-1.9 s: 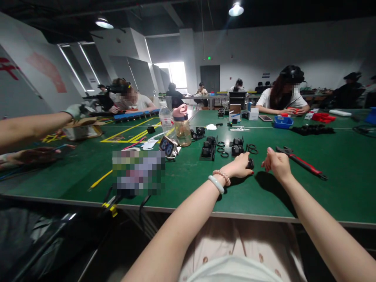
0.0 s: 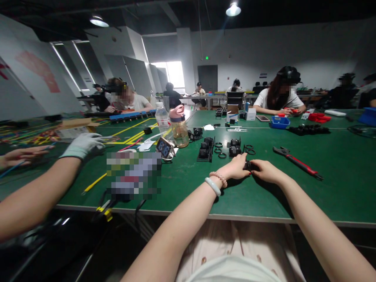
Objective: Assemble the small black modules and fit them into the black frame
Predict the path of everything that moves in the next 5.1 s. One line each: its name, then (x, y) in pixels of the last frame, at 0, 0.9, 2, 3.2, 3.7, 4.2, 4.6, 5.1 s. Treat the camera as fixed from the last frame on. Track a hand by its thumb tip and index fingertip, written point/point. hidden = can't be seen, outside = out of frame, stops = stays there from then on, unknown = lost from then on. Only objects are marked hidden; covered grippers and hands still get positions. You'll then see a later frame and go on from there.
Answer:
small black module: (249, 166) (246, 165) (244, 156) (239, 153) (239, 153) (244, 153) (259, 155) (267, 156)
pair of black modules: (234, 146) (234, 146) (234, 146) (233, 144) (233, 144) (236, 144) (251, 143) (258, 144)
black plastic ring: (250, 152) (250, 152) hidden hidden (251, 162) (254, 164) hidden hidden
left hand: (251, 174)/(249, 155) (246, 174)/(243, 161) (241, 163)/(243, 150) (207, 143)/(207, 138) (208, 146)/(209, 143) (208, 147)/(209, 144) (209, 147)/(209, 143) (213, 150)/(212, 143)
right hand: (254, 172)/(247, 166) (248, 175)/(242, 157) (248, 164)/(244, 149) (237, 153)/(233, 144) (213, 146)/(215, 143) (221, 143)/(223, 146) (235, 143)/(237, 146) (235, 144)/(235, 138)

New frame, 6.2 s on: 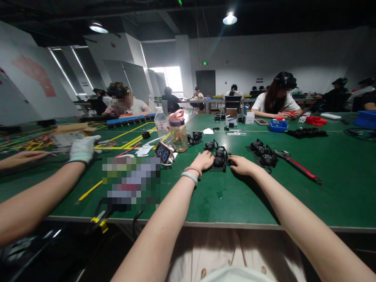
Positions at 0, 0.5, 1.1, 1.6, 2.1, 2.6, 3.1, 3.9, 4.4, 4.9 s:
left hand: (215, 156)/(213, 156) (216, 157)/(217, 159) (218, 155)/(222, 155) (220, 157)/(219, 158) (220, 165)/(223, 159) (221, 167)/(223, 162) stops
right hand: (231, 167)/(228, 158) (232, 165)/(229, 158) (234, 164)/(231, 160) (233, 164)/(233, 161) (234, 167)/(234, 162) (233, 168)/(235, 166) (232, 169)/(234, 165) (233, 170)/(233, 166) (232, 171)/(233, 166) (229, 173)/(228, 162)

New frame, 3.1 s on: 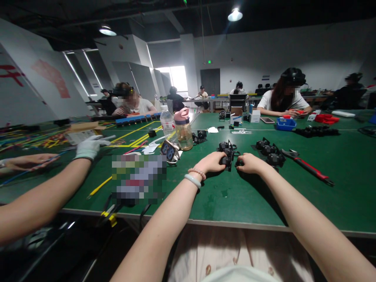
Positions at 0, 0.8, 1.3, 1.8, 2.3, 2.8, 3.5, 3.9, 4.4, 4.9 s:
right hand: (238, 167)/(239, 163) (238, 168)/(238, 164) (237, 169)/(238, 164) (234, 171)/(233, 160) stops

